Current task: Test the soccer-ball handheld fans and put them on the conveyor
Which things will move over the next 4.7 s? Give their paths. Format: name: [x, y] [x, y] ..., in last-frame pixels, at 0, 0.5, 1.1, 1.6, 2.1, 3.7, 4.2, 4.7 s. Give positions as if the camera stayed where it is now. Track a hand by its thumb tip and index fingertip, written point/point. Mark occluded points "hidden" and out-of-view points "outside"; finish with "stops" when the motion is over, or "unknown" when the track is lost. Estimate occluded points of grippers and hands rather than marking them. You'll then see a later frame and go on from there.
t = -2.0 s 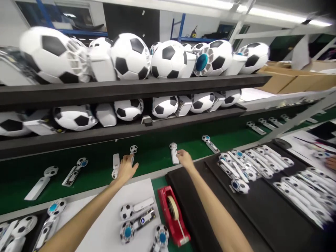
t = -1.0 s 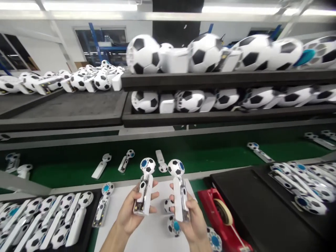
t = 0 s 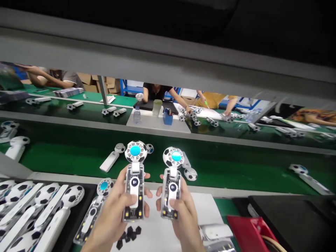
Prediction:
soccer-ball handheld fan: [135, 182] [146, 185] [150, 196] [155, 200] [155, 212] [154, 172] [154, 167] [140, 162]
soccer-ball handheld fan: [172, 183] [173, 184] [220, 222] outside hidden [224, 173] [259, 189] [259, 189]
soccer-ball handheld fan: [187, 167] [187, 167] [187, 167] [187, 167] [187, 167] [187, 167] [219, 171] [259, 176]
left hand: [139, 193]/[139, 168] [152, 201]/[148, 171] [159, 227]/[152, 179] [167, 236]/[158, 186] outside/[162, 204] [174, 168]/[168, 172] [169, 160]/[167, 162] [169, 158]/[164, 150]
right hand: [170, 195]/[169, 172] [172, 202]/[173, 174] [195, 210]/[192, 175] [199, 213]/[194, 180] outside/[212, 194] [202, 155]/[203, 157] unknown

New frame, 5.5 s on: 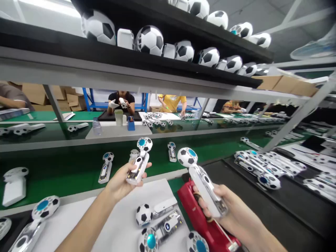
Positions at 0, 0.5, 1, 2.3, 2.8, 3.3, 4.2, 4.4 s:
soccer-ball handheld fan: [140, 162] [74, 206] [87, 186] [94, 187] [91, 171] [89, 162] [97, 169] [97, 169]
soccer-ball handheld fan: [202, 182] [104, 204] [83, 182] [95, 180] [107, 169] [112, 164] [144, 164] [144, 164]
soccer-ball handheld fan: [15, 185] [15, 185] [15, 185] [15, 185] [15, 185] [15, 185] [75, 171] [77, 170]
soccer-ball handheld fan: [133, 157] [133, 157] [133, 157] [133, 157] [133, 157] [133, 157] [149, 152] [152, 151]
left hand: [139, 167]/[142, 159] [78, 212]/[93, 195] [92, 204]/[93, 169] [96, 196]/[98, 172] unknown
right hand: [207, 189]/[198, 186] [137, 211]/[130, 186] [121, 193]/[134, 164] [120, 190]/[133, 162] unknown

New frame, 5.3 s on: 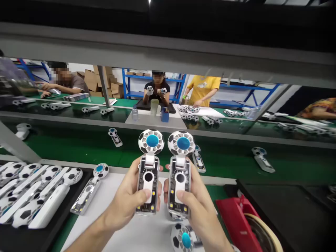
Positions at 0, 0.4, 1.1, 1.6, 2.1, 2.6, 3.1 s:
soccer-ball handheld fan: [149, 173] [147, 166] [148, 167] [148, 171] [77, 185] [91, 182] [107, 178]
soccer-ball handheld fan: [180, 174] [174, 173] [177, 172] [183, 174] [174, 157] [170, 147] [164, 150]
left hand: [153, 188]/[153, 162] [154, 186]/[153, 162] [154, 181]/[155, 161] [154, 190]/[154, 163] [113, 166]/[108, 167] unknown

